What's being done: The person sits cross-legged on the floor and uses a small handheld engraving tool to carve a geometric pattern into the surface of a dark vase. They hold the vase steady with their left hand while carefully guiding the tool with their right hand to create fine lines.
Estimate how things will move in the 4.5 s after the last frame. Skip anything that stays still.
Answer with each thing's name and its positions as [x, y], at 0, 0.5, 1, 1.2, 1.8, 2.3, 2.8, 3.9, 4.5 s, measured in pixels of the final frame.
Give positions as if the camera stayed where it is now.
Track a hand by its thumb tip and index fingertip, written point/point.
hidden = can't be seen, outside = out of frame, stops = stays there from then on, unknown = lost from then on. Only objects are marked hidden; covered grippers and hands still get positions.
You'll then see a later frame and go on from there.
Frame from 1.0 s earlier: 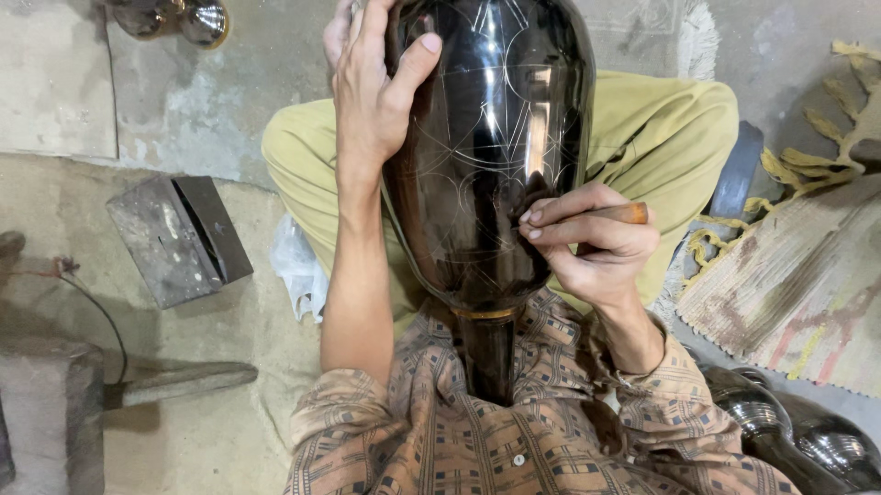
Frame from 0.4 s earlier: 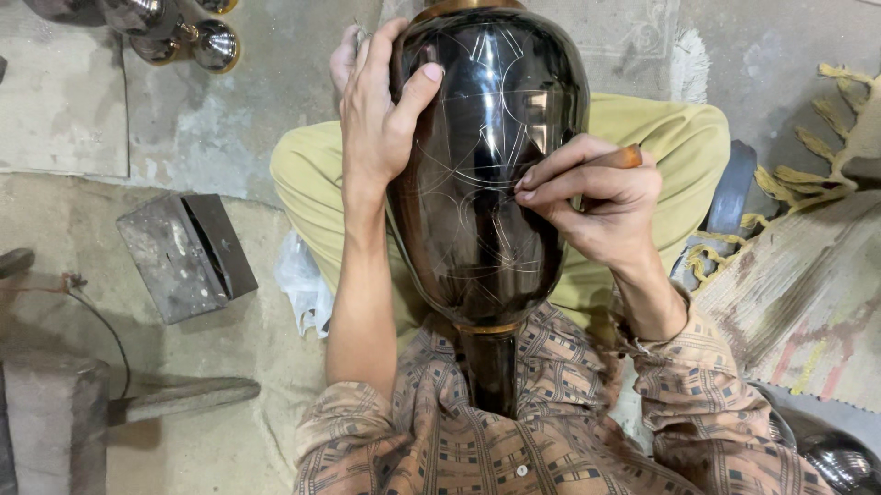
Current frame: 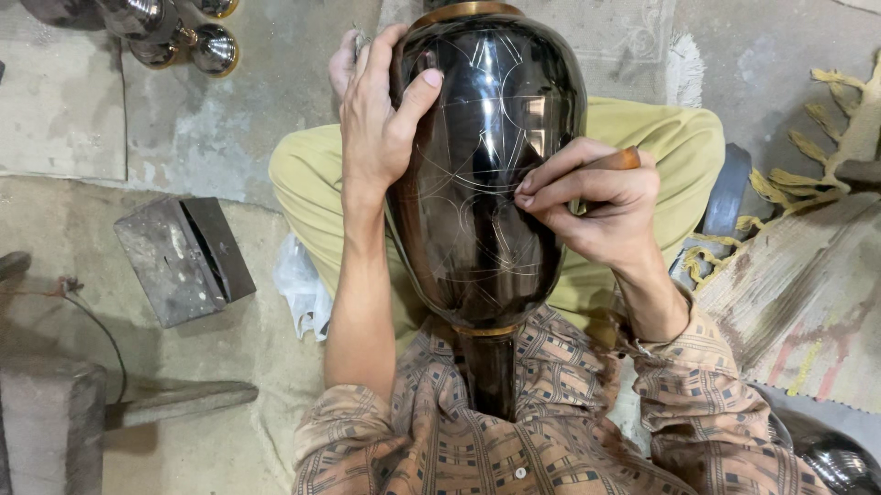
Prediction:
wooden-handled engraving tool: [600, 168] [607, 171] [610, 175] [613, 179] [612, 208] [610, 208] [614, 211] [617, 221] [617, 228]
right hand: [534, 197]/[531, 200] [537, 197]/[536, 197] [544, 204]/[541, 202] [544, 201]/[543, 205] [540, 215]/[546, 219] [539, 205]/[545, 209] [542, 202]/[549, 208] [541, 209]/[553, 217] [544, 213]/[555, 221]

